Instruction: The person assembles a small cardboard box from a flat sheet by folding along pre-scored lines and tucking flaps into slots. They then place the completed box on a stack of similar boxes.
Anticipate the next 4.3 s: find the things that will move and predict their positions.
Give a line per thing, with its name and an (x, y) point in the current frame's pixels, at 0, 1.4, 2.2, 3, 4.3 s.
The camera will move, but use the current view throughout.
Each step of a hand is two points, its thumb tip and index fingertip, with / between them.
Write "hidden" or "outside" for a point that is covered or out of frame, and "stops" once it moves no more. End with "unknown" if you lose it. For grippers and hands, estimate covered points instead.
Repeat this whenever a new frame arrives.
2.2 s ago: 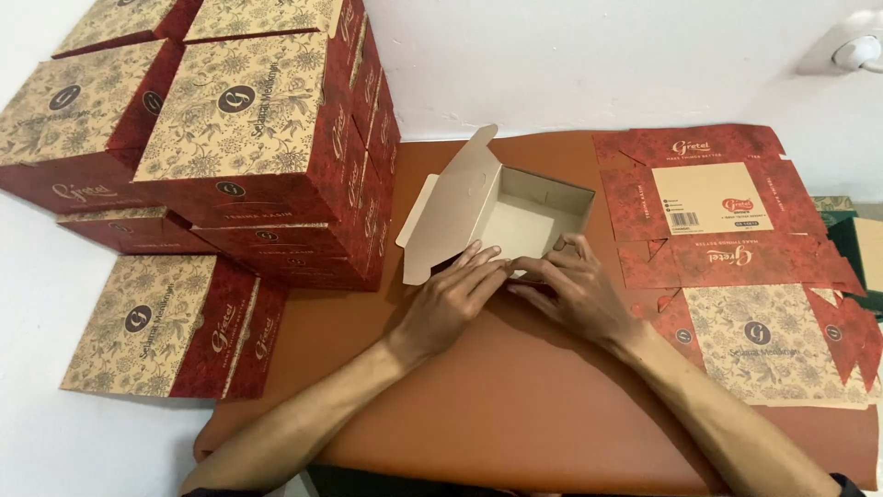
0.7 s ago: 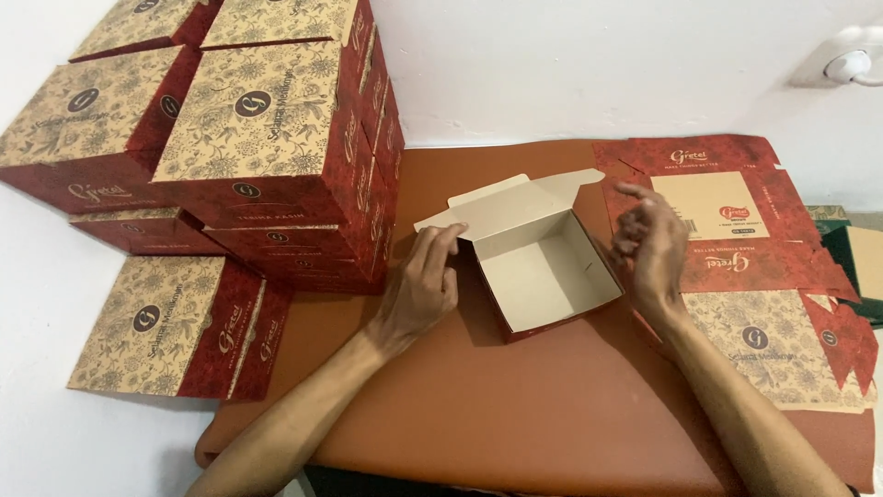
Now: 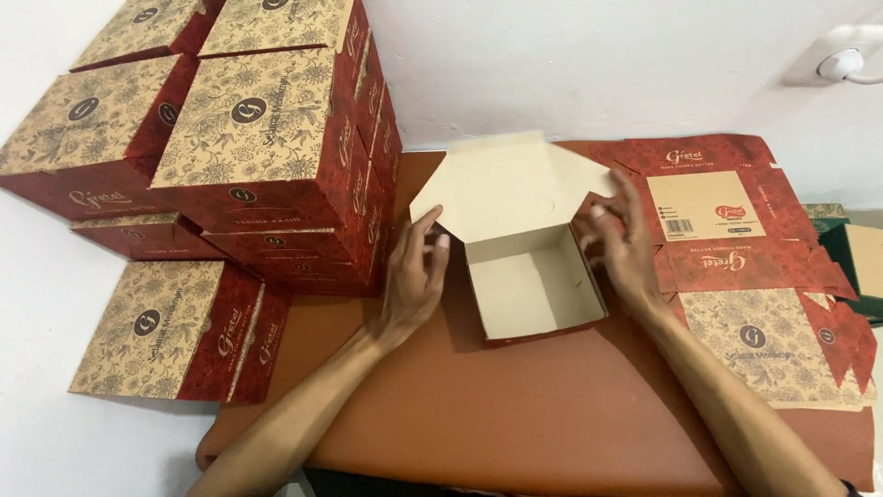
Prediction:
red and tan floral cardboard box: (527, 255) (516, 248) (510, 249) (508, 248) (517, 250)
left hand: (445, 240)/(442, 208) (459, 258)/(462, 217) (471, 287)/(493, 272) (466, 283)/(486, 272) (491, 322)/(465, 211)
right hand: (597, 206)/(615, 169) (579, 243)/(566, 218) (535, 278)/(526, 259) (567, 262)/(528, 248) (537, 281)/(529, 270)

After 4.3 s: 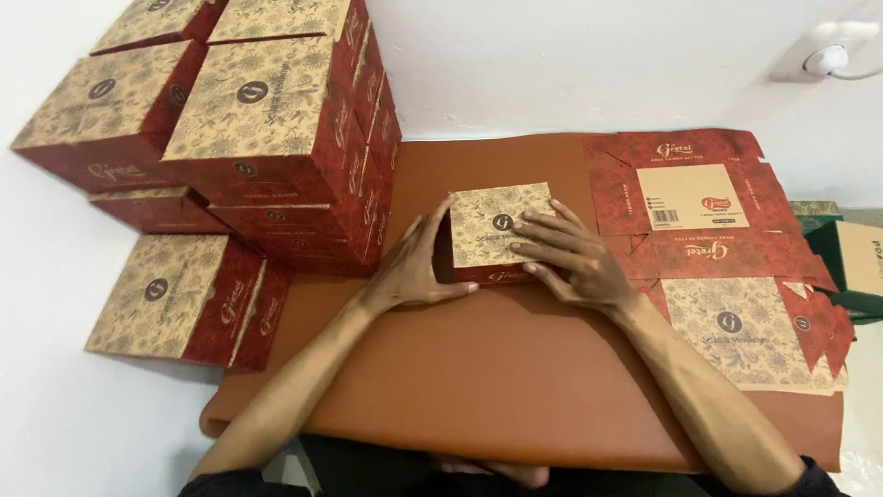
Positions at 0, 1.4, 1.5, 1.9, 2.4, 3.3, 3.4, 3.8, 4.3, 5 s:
red and tan floral cardboard box: (502, 232) (121, 286) (125, 286) (110, 276) stops
flat red and tan box sheet: (711, 253) (694, 253) (702, 250) (702, 251) (698, 254) (579, 263) (576, 263) (530, 270) (506, 261) (497, 258)
left hand: (477, 300)/(455, 195) (216, 319)/(68, 354) (217, 319)/(74, 356) (327, 353)/(242, 378) (475, 326)/(464, 271) (529, 272)/(485, 214) (520, 280)/(479, 216) (473, 277)/(435, 214) (444, 262)/(420, 201) (437, 257)/(412, 199)
right hand: (521, 262)/(514, 251) (582, 224)/(630, 181) (604, 215)/(642, 184) (584, 223)/(634, 195) (638, 196)/(640, 242) (534, 237)/(522, 230) (584, 199)/(588, 177) (776, 193)/(794, 241) (763, 198)/(813, 229) (750, 195)/(798, 197)

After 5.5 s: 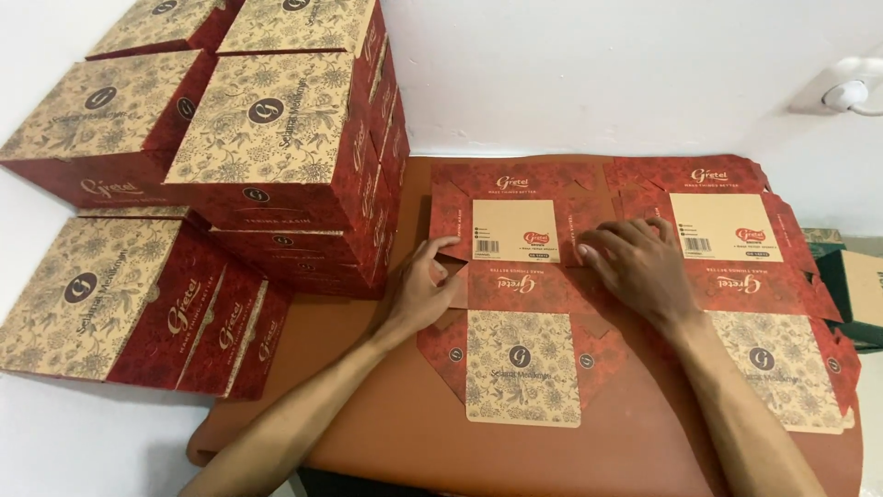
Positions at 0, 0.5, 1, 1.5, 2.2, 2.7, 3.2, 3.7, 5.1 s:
flat red and tan box sheet: (519, 283) (511, 275) (511, 259) (517, 264) (522, 278) (504, 273) (516, 269) stops
left hand: (454, 279)/(460, 241) (447, 258)/(455, 233) (449, 258)/(445, 220) (457, 256)/(451, 221) (524, 364)/(551, 291) (508, 331)/(521, 287) (511, 325)/(523, 281) (508, 354)/(521, 292) (461, 271)/(468, 279)
right hand: (582, 245)/(582, 238) (576, 252)/(575, 235) (606, 232)/(599, 214) (587, 255)/(593, 244) (565, 301)/(555, 277) (567, 334)/(573, 334) (543, 329)/(561, 323) (535, 346)/(556, 317) (528, 329)/(542, 323)

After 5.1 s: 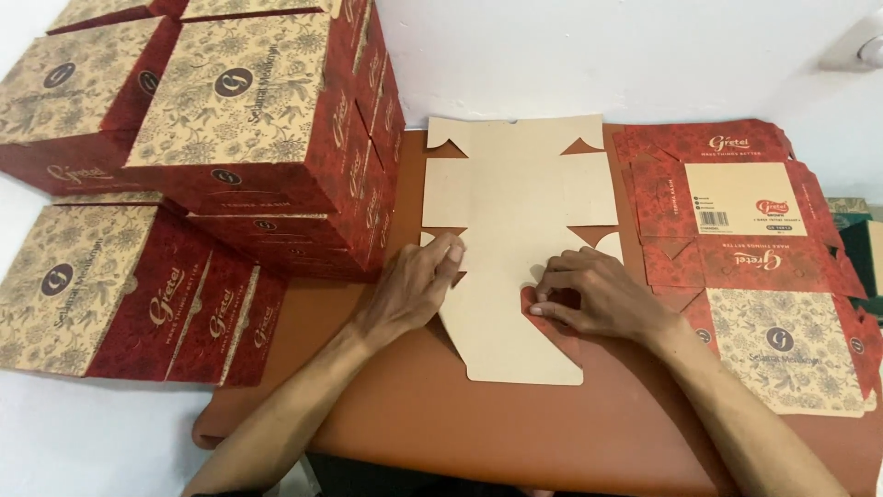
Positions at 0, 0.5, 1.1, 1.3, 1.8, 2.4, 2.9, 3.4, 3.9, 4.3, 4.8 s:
left hand: (458, 252)/(466, 261) (471, 283)/(478, 270) (464, 350)/(469, 343) (465, 356)/(469, 347) (475, 337)/(444, 324) (499, 354)/(469, 335) (489, 369)/(471, 337) (495, 378)/(468, 339) (471, 290)/(437, 295) (468, 280)/(435, 294) (467, 272)/(433, 291)
right hand: (529, 311)/(544, 305) (534, 307)/(522, 309) (535, 305)/(535, 315) (536, 304)/(530, 312) (567, 291)/(591, 301) (533, 364)/(568, 336) (563, 376)/(561, 339) (544, 295)/(555, 294) (577, 250)/(585, 247) stops

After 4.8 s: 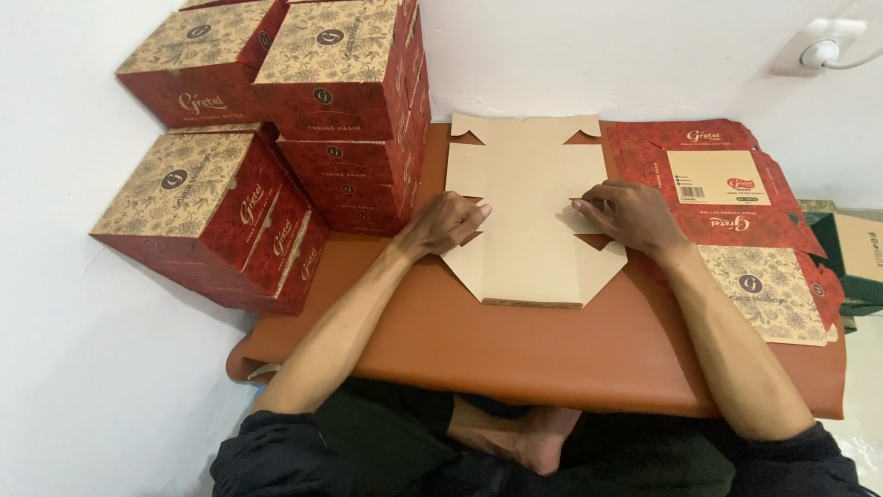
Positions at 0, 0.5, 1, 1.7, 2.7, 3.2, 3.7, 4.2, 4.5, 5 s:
left hand: (486, 211)/(455, 232) (481, 206)/(454, 228) (485, 204)/(476, 223) (470, 208)/(470, 193) (468, 181)/(467, 169) (503, 214)/(493, 172) (502, 233)/(500, 225) (506, 238)/(502, 221) (506, 237)/(503, 220) (471, 214)/(487, 195)
right hand: (578, 203)/(585, 203) (578, 204)/(586, 204) (579, 203)/(586, 201) (582, 201)/(590, 191) (579, 207)/(562, 195) (555, 230)/(554, 219) (556, 231)/(559, 218) (550, 235)/(556, 226) (547, 234)/(553, 221) (593, 211)/(590, 209)

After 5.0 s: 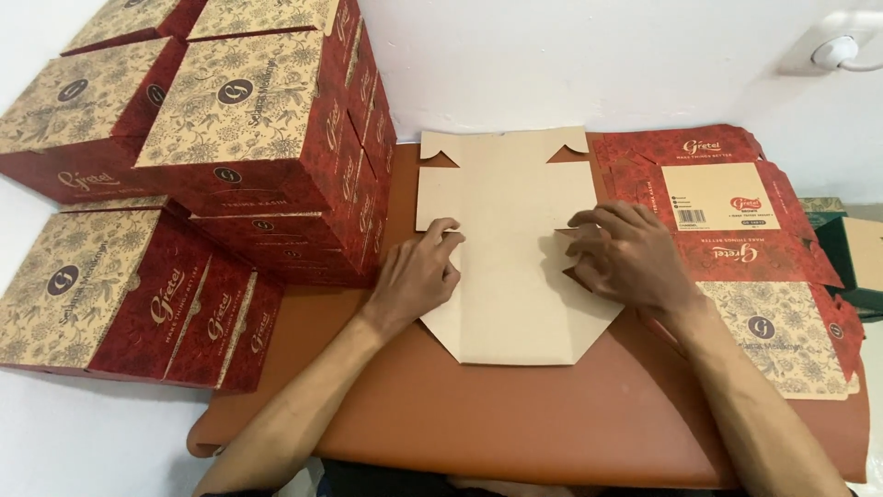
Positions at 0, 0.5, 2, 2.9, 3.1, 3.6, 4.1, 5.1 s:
left hand: (442, 269)/(459, 244) (490, 379)/(478, 336) (463, 258)/(448, 220) (500, 294)/(491, 239) (486, 256)/(466, 214) (471, 259)/(443, 185) (448, 236)/(440, 198) (439, 271)/(461, 269)
right hand: (581, 258)/(577, 256) (558, 269)/(562, 266) (542, 259)/(557, 225) (515, 301)/(514, 237) (538, 261)/(535, 222) (542, 259)/(569, 183) (549, 259)/(568, 201) (580, 284)/(549, 272)

